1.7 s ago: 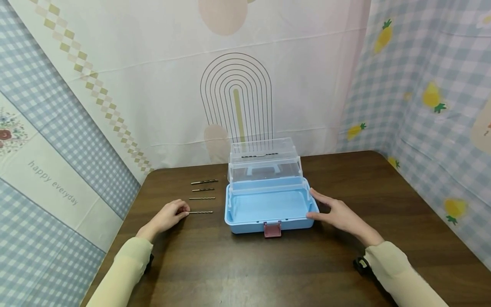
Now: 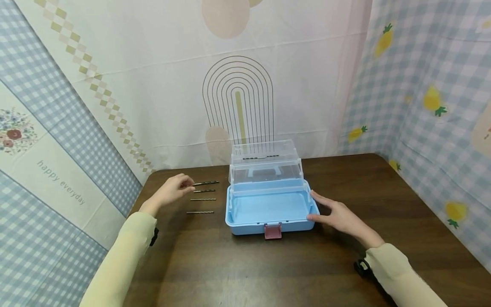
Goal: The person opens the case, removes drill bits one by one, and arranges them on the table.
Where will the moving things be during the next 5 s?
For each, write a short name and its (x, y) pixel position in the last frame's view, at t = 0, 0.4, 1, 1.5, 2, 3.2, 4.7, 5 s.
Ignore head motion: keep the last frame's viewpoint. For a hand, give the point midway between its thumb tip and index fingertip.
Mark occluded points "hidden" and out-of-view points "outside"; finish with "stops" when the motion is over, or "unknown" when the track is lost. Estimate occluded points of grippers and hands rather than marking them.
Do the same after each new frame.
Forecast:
dark twist drill bit: (252, 159) (252, 159) (252, 159) (252, 159) (252, 159) hidden (253, 148) (245, 144)
left hand: (196, 187) (205, 165) (218, 138) (238, 144) (253, 147) (266, 158) (261, 139) (250, 131)

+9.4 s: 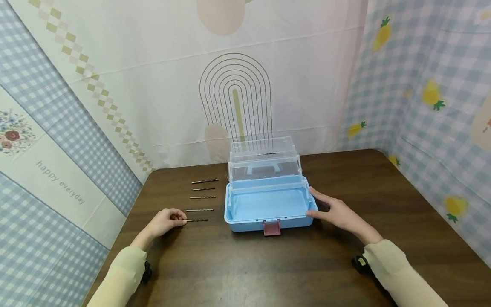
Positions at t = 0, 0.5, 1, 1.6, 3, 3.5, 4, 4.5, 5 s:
left hand: (188, 220) (188, 220) (188, 220) (188, 220) (189, 182) (215, 160) (244, 127) (261, 118) (271, 145)

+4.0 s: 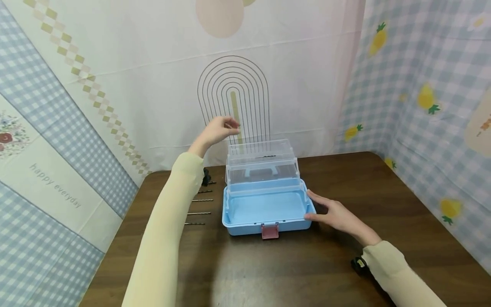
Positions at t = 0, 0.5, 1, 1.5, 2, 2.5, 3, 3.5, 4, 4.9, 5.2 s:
short dark twist drill bit: (266, 156) (266, 156) (266, 156) (266, 156) (266, 157) (266, 160) (267, 161) (267, 151) (267, 141) (225, 144) (209, 143)
left hand: (242, 129) (259, 121) (269, 147) (266, 156) (265, 158) (263, 160) (264, 159) (264, 151) (262, 141) (220, 144) (203, 144)

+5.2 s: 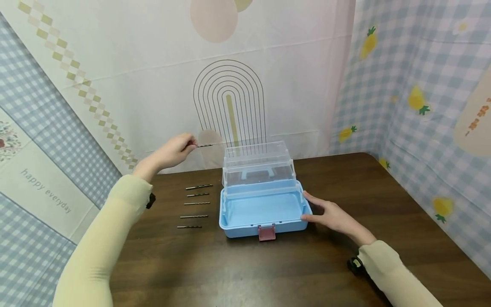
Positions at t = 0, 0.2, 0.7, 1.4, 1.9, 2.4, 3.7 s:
short dark twist drill bit: (204, 146) (195, 147) (191, 166) (194, 189) (194, 214) (190, 233) (189, 238)
left hand: (198, 147) (189, 148) (186, 166) (187, 193) (188, 215) (186, 232) (184, 238)

